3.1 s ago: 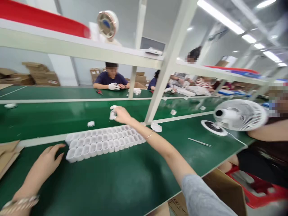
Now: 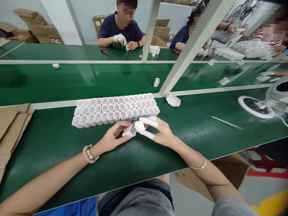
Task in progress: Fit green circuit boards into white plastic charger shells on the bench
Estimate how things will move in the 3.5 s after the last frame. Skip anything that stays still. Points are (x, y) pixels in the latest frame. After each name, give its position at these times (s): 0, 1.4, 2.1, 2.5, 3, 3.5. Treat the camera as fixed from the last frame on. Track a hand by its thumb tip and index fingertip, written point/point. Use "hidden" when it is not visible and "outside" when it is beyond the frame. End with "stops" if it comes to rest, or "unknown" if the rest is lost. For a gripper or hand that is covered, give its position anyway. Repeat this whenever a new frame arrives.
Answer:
white plastic charger shell: (129, 131) (126, 132) (125, 133) (126, 133) (125, 136) (128, 140)
green circuit board with white padding: (139, 127) (136, 130) (133, 129) (131, 131) (127, 136) (130, 141)
left hand: (130, 136)/(131, 127) (125, 124)/(132, 128) (125, 123)/(132, 129) (123, 124)/(132, 128) (123, 124)/(130, 131) (127, 127)/(133, 133)
right hand: (142, 130)/(139, 119) (139, 135)/(136, 121) (139, 135)/(136, 119) (130, 152)/(133, 122) (130, 145)/(133, 122) (126, 149)/(125, 133)

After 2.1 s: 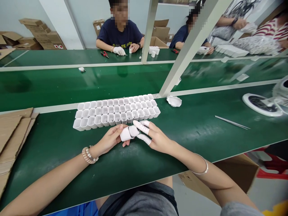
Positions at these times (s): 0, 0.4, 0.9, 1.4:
white plastic charger shell: (126, 134) (126, 134) (125, 138) (128, 142)
green circuit board with white padding: (133, 131) (131, 133) (127, 138) (131, 144)
right hand: (139, 137)/(135, 121) (130, 154)/(132, 124) (130, 147)/(132, 124) (126, 152)/(125, 135)

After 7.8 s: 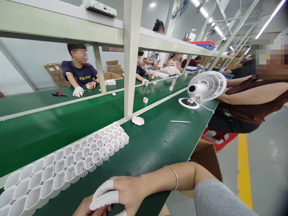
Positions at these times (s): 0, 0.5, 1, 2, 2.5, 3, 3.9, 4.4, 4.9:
right hand: outside/(88, 209) outside/(90, 205) outside/(95, 195) outside/(98, 179) (106, 199)/(101, 172) (107, 198)/(102, 171) (106, 185)/(100, 168) (106, 187)/(98, 167) (105, 190)/(96, 168)

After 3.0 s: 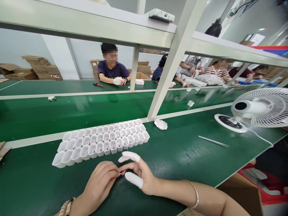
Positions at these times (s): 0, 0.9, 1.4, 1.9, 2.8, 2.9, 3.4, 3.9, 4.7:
right hand: (126, 178)/(124, 155) (127, 168)/(122, 152) (127, 169)/(121, 150) (126, 171)/(119, 150) (126, 165)/(122, 152) (127, 165)/(122, 151) (127, 165)/(122, 151) (127, 165)/(122, 151) (125, 175)/(121, 158)

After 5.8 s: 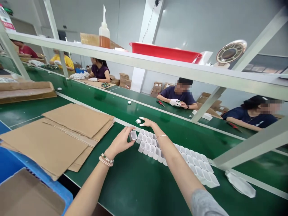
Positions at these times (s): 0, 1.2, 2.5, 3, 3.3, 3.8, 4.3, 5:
white plastic charger shell: (133, 136) (149, 146) (148, 145) (148, 143) (149, 143) (149, 144) (149, 142) (153, 147)
green circuit board with white padding: (139, 121) (158, 146) (152, 145) (148, 142) (147, 143) (148, 143) (146, 141) (150, 145)
left hand: (134, 140)/(136, 130) (148, 151)/(152, 140) (150, 152)/(151, 140) (147, 148)/(148, 138) (147, 148)/(148, 138) (147, 148)/(150, 139) (148, 150)/(148, 137) (152, 155)/(152, 142)
right hand: (141, 125)/(139, 118) (159, 152)/(157, 141) (154, 159)/(153, 145) (155, 158)/(152, 144) (154, 158)/(151, 149) (152, 163)/(153, 161) (165, 153)/(161, 150) (151, 161)/(151, 158)

